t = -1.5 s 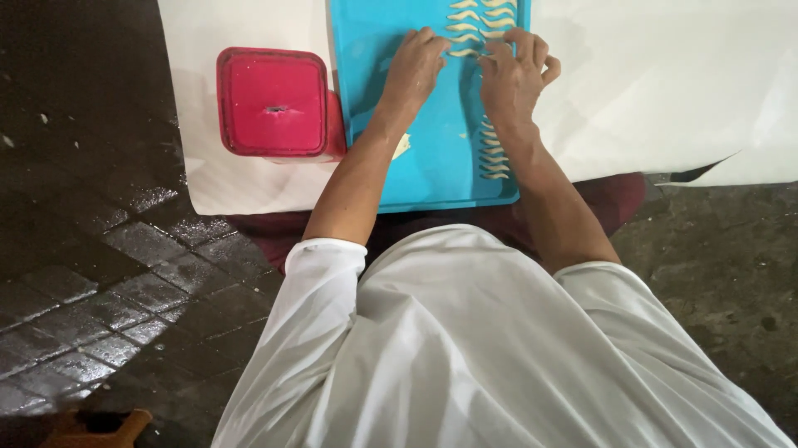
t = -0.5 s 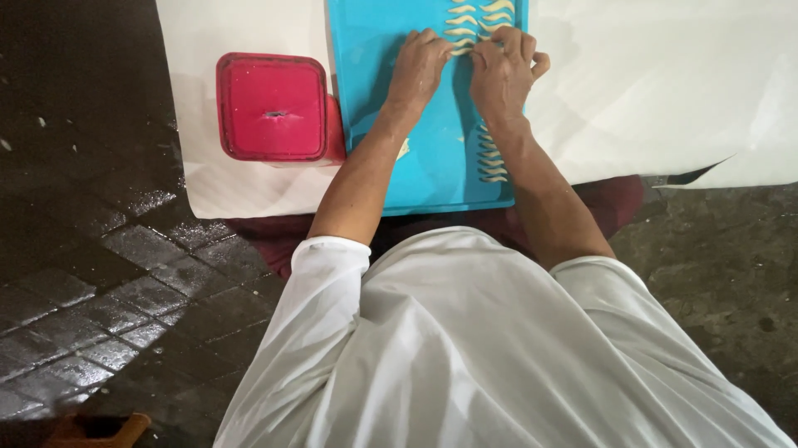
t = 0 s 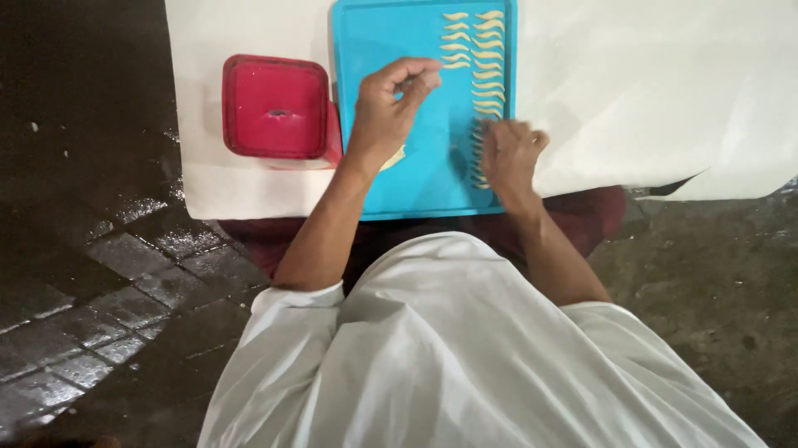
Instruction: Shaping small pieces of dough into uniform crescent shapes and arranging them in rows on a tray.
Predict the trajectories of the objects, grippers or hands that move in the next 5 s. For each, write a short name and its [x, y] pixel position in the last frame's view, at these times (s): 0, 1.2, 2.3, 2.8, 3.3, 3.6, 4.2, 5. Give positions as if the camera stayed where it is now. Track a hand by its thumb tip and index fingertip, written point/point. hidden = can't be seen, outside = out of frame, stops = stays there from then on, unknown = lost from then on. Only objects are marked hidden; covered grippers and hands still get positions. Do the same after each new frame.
left hand: [433, 77]/[443, 76] [389, 312]/[393, 306] [396, 175]/[390, 137] [408, 159]/[394, 126] [405, 152]/[394, 144] [397, 164]/[397, 157] [402, 172]/[400, 149] [403, 156]/[401, 132]
right hand: [490, 139]/[482, 129] [412, 158]/[408, 140] unknown

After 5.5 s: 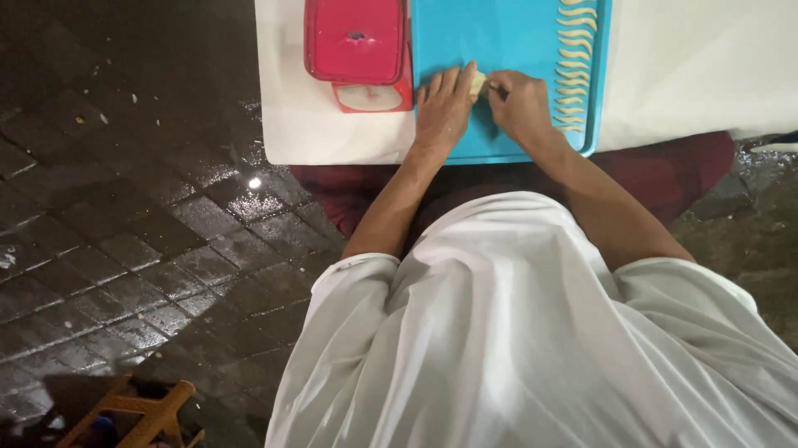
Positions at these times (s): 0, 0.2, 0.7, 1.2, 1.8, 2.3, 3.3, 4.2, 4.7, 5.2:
small pinch of dough: [511, 94] [508, 96] [502, 100] [367, 62] [340, 51] [347, 45] [505, 83] [482, 100] [490, 99] [476, 112]
left hand: [475, 98]/[472, 63] [474, 96]/[471, 63] [501, 105]/[504, 79] [374, 63]/[368, 63] [297, 71]/[293, 42] [355, 50]/[346, 52] [499, 87]/[506, 79] [488, 93]/[483, 93] [496, 109]/[496, 91] [479, 112]/[477, 124]
right hand: [496, 90]/[489, 82] [498, 86]/[491, 79] [504, 91]/[507, 87] [499, 79]/[492, 100] [532, 81]/[521, 103] [528, 77]/[517, 98] [500, 93]/[507, 73] [488, 95]/[487, 100] [481, 105]/[489, 89] [476, 124]/[471, 112]

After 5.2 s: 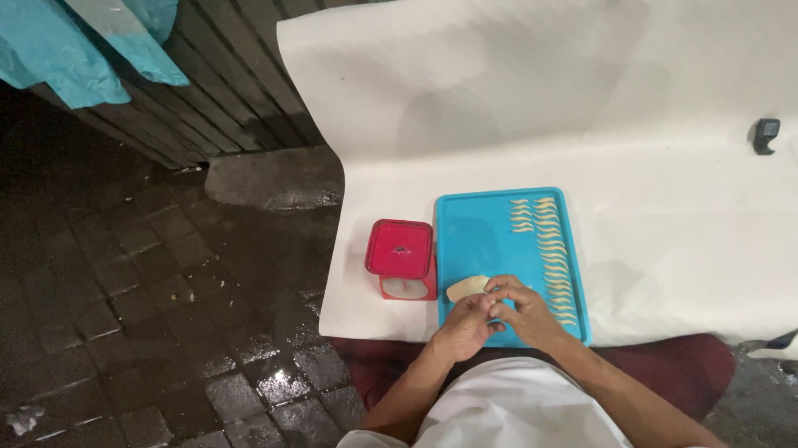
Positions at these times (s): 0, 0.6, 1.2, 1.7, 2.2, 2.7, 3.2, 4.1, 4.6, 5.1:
left hand: [490, 300]/[490, 310] [493, 296]/[490, 289] [500, 305]/[498, 300] [496, 298]/[493, 308] [499, 296]/[503, 294] [496, 297]/[485, 286] [491, 291]/[492, 287] [498, 294]/[499, 295] [491, 289]/[492, 301] [488, 292]/[489, 298]
right hand: [489, 309]/[484, 301] [499, 294]/[496, 280] [506, 297]/[499, 292] [485, 312]/[492, 301] [496, 300]/[502, 280] [489, 307]/[484, 293] [496, 292]/[495, 282] [502, 289]/[506, 273] [493, 299]/[491, 293] [493, 297]/[489, 288]

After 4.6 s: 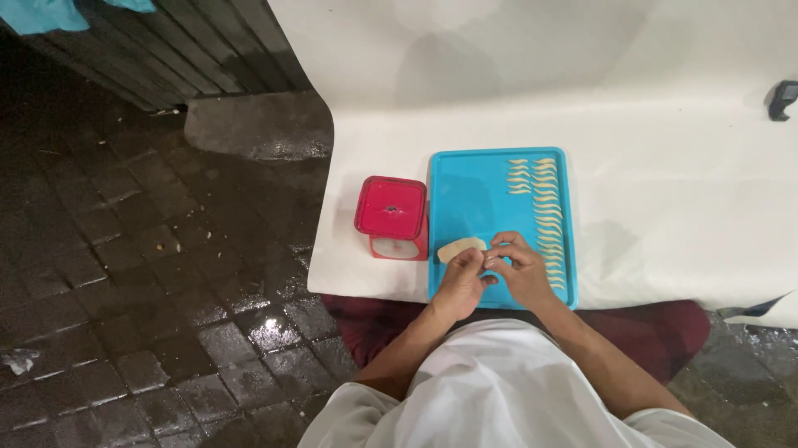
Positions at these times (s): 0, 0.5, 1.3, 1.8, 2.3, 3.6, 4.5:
small pinch of dough: [485, 258] [485, 258] [488, 258] [497, 249] [496, 253] [500, 251] [499, 245]
left hand: [484, 250]/[484, 262] [480, 253]/[481, 258] [480, 248]/[491, 258] [493, 245]/[493, 240] [491, 250]/[498, 250] [493, 252]/[495, 246] [495, 241]/[495, 242]
right hand: [486, 260]/[484, 254] [486, 258]/[483, 249] [486, 258]/[484, 247] [501, 246]/[498, 242] [492, 254]/[497, 257] [502, 250]/[505, 250] [501, 246]/[498, 236]

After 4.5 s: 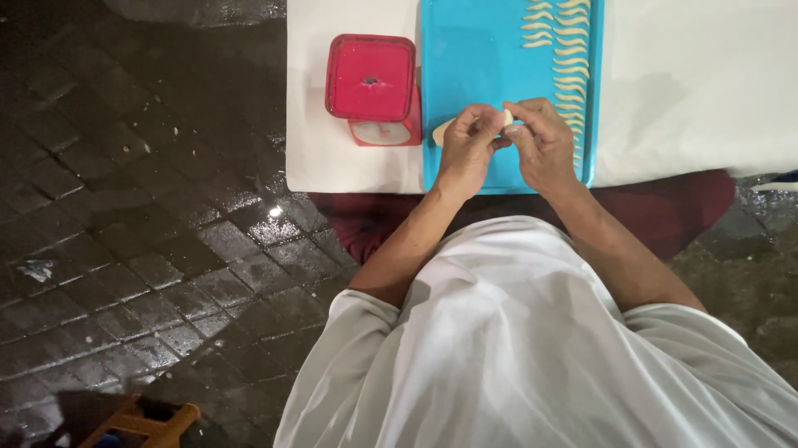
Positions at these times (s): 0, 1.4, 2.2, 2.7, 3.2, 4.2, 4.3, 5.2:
small pinch of dough: [507, 118] [506, 123] [498, 133] [504, 134] stops
left hand: [502, 113]/[502, 114] [501, 123]/[499, 111] [505, 140]/[500, 123] [501, 134]/[504, 135] [507, 134]/[509, 132] [497, 124]/[507, 139] [495, 122]/[512, 141] [503, 132]/[499, 125]
right hand: [509, 119]/[507, 106] [513, 121]/[492, 120] [497, 137]/[502, 132] [507, 131]/[507, 129] [520, 129]/[512, 132] [498, 136]/[500, 123] [501, 134]/[503, 125] [507, 135]/[506, 123]

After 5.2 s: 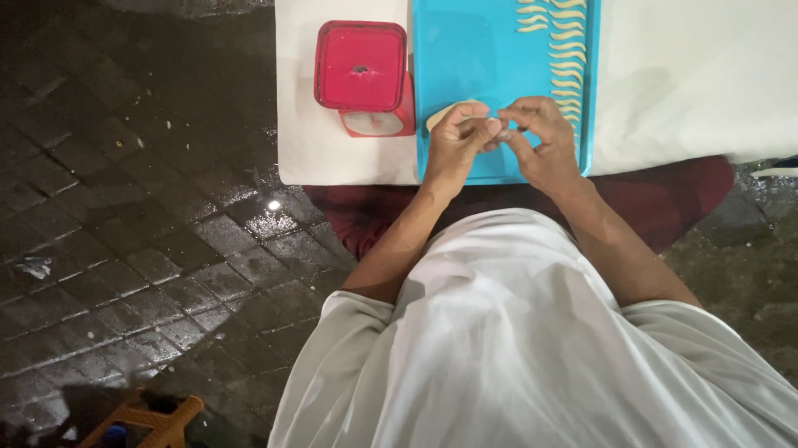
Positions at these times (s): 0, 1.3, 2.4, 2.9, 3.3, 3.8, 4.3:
small pinch of dough: [497, 127] [501, 130] [478, 120] [497, 129] [485, 128] [498, 124] [493, 136]
left hand: [497, 123]/[493, 116] [495, 132]/[499, 121] [479, 109]/[488, 115] [490, 125]/[501, 108] [480, 119]/[492, 125] [492, 125]/[502, 114] [503, 136]/[493, 104]
right hand: [501, 126]/[500, 114] [490, 133]/[508, 123] [514, 125]/[508, 91] [493, 131]/[496, 118] [481, 142]/[487, 124] [494, 131]/[499, 112] [490, 147]/[486, 129]

